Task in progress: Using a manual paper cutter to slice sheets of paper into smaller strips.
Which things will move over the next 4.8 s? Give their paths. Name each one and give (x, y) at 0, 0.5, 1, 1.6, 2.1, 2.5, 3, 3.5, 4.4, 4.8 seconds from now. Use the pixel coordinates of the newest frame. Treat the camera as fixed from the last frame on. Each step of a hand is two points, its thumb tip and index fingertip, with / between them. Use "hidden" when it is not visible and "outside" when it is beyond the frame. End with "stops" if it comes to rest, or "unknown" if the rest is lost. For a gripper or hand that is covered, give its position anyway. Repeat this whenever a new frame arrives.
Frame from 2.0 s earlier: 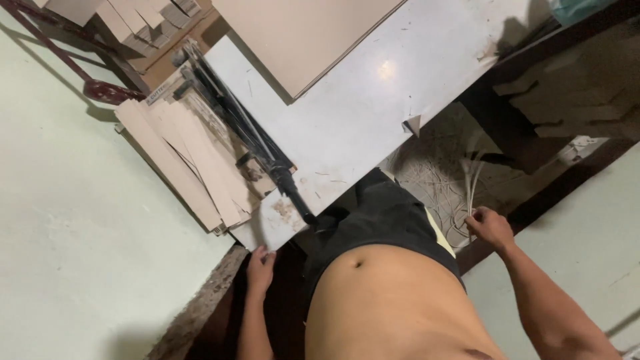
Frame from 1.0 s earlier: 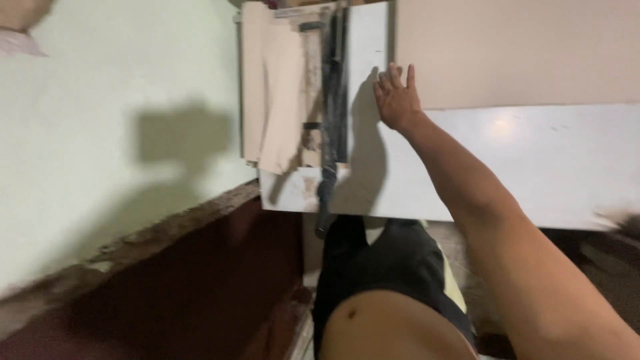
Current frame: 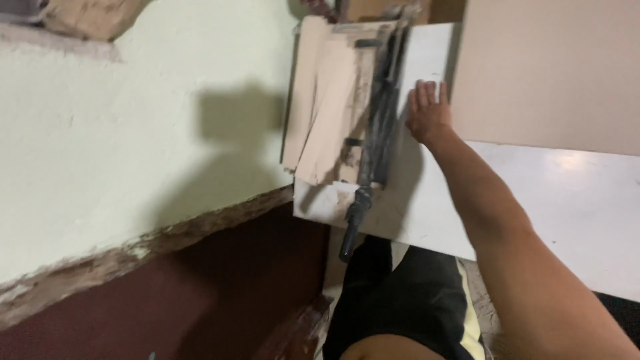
bundle of beige paper strips: (320, 102) (320, 102) (313, 105) (320, 100) (321, 102) (318, 103) (318, 104) (322, 101) (299, 90) (300, 100)
left hand: (320, 339)/(310, 320) (313, 259)/(312, 246) (293, 121)/(274, 106) (296, 117)/(289, 107) (296, 115)/(289, 107) (294, 117)/(288, 107) (291, 123)/(288, 108) (300, 116)/(294, 108) (256, 75)/(279, 92) (271, 89)/(284, 102)
right hand: (405, 118)/(411, 94) (484, 311)/(499, 293) (326, 152)/(341, 124) (295, 87)/(327, 102) (302, 95)/(326, 104) (294, 92)/(330, 105) (300, 101)/(328, 98) (304, 123)/(328, 98) (280, 97)/(308, 88) (269, 94)/(299, 98)

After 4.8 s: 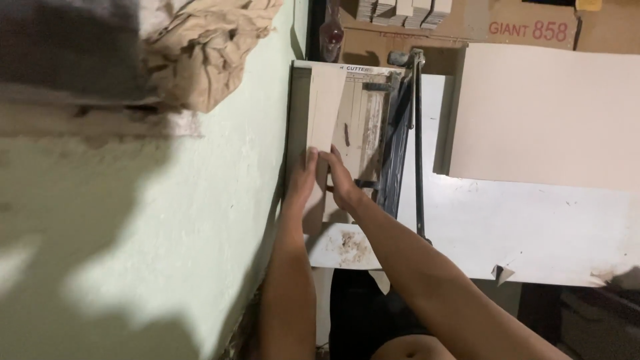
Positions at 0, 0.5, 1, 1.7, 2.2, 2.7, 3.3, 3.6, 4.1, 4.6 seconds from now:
bundle of beige paper strips: (321, 145) (322, 195) (313, 156) (318, 149) (345, 173) (328, 180) (313, 177) (313, 167) (332, 159) (326, 154)
left hand: (317, 142)/(310, 149) (336, 224)/(319, 211) (332, 203)/(294, 180) (335, 189)/(300, 164) (367, 224)/(314, 169) (347, 205)/(303, 151) (317, 217)/(302, 140) (333, 173)/(303, 117) (349, 183)/(299, 152) (349, 171)/(314, 145)
right hand: (318, 147)/(330, 146) (325, 193)/(336, 184) (347, 169)/(355, 153) (314, 147)/(313, 115) (347, 193)/(348, 142) (339, 220)/(315, 134) (287, 266)/(318, 145) (277, 273)/(286, 149) (334, 149)/(319, 100) (445, 152)/(457, 110)

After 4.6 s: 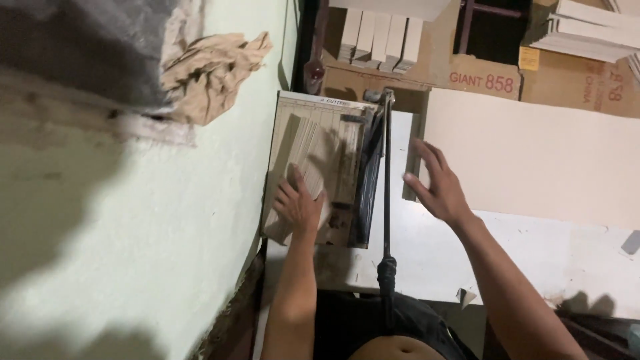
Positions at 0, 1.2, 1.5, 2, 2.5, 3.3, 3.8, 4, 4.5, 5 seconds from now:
bundle of beige paper strips: (302, 175) (334, 173) (317, 194) (312, 187) (341, 167) (468, 74) (421, 1) outside outside outside
left hand: (323, 191)/(292, 165) (343, 209)/(298, 157) (335, 213)/(299, 153) (334, 201)/(303, 163) (363, 212)/(323, 156) (335, 183)/(307, 144) (332, 188)/(306, 143) stops
right hand: (403, 175)/(414, 140) (332, 220)/(321, 153) (322, 225)/(310, 152) (303, 270)/(283, 184) (361, 231)/(387, 148) (439, 87)/(425, 86) outside/(394, 16) outside/(378, 10) outside/(380, 18) outside

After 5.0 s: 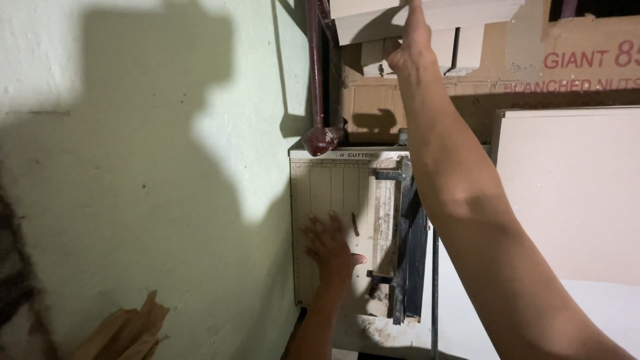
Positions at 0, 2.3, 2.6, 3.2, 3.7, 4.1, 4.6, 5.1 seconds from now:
large beige paper sheet: (575, 195) (575, 195) (575, 195) (575, 195) (575, 195) (575, 195) outside outside
left hand: (370, 261)/(330, 214) (365, 259)/(333, 212) (367, 260)/(332, 213) (370, 258)/(335, 212) (382, 250)/(357, 217) (551, 301)/(528, 261) (537, 269)/(495, 251) (603, 318)/(575, 313)

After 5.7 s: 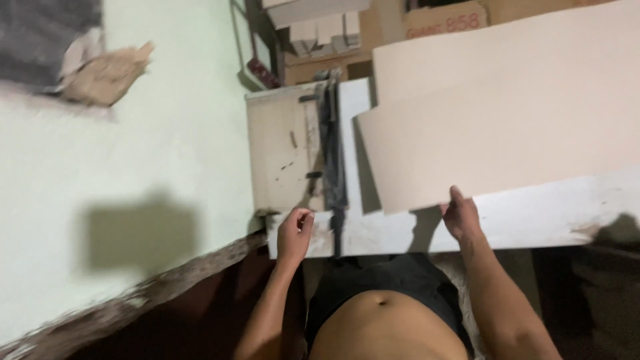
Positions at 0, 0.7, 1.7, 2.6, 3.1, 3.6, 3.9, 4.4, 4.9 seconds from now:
large beige paper sheet: (510, 140) (499, 122) (493, 150) (457, 121) (450, 116) (450, 116) (457, 119) (458, 131) (449, 140)
paper cutter blade arm with black handle: (337, 168) (351, 166) (348, 170) (348, 170) (348, 155) (342, 158) stops
narrow beige paper strip: hidden hidden hidden hidden hidden (343, 129) (338, 123) (332, 133) (288, 124)
left hand: (310, 213)/(314, 214) (287, 251)/(287, 248) (306, 226)/(304, 223) (336, 168)/(333, 132) (338, 169)/(334, 132) (339, 151)/(349, 154) (336, 185)/(335, 183) (324, 191)/(317, 195) (292, 178)/(294, 180)
right hand: (451, 185)/(456, 191) (358, 202)/(360, 192) (405, 201)/(411, 200) (392, 177)/(393, 182) (339, 226)/(351, 197) (359, 190)/(371, 187) (421, 164)/(425, 178) (418, 185)/(424, 193) (401, 196)/(400, 203)

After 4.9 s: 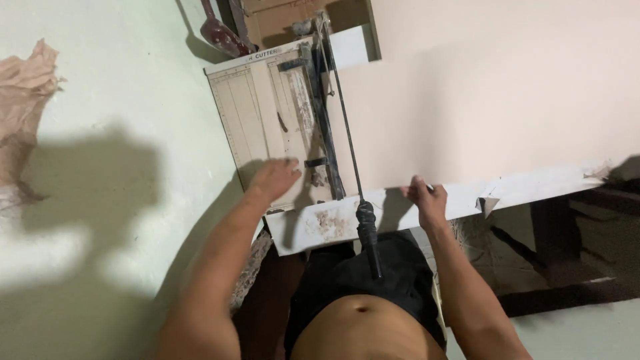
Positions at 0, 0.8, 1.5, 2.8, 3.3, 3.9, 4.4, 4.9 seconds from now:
large beige paper sheet: (480, 118) (477, 90) (477, 90) (477, 90) (477, 90) (457, 99) (450, 94) (450, 94)
narrow beige paper strip: hidden hidden (335, 110) (269, 115) stops
narrow beige paper strip: hidden hidden hidden hidden (332, 121) (274, 127) stops
left hand: (288, 182)/(290, 183) (336, 162)/(329, 114) (344, 134)/(340, 125) (336, 161)/(329, 115) (350, 175)/(344, 185) (340, 159)/(327, 114) (336, 162)/(328, 114) (307, 122)/(318, 109)
right hand: (416, 180)/(415, 187) (368, 204)/(382, 177) (374, 210)/(382, 194) (357, 227)/(366, 196) (407, 171)/(417, 171) (409, 168)/(413, 165) (352, 231)/(373, 196) (358, 233)/(378, 198)

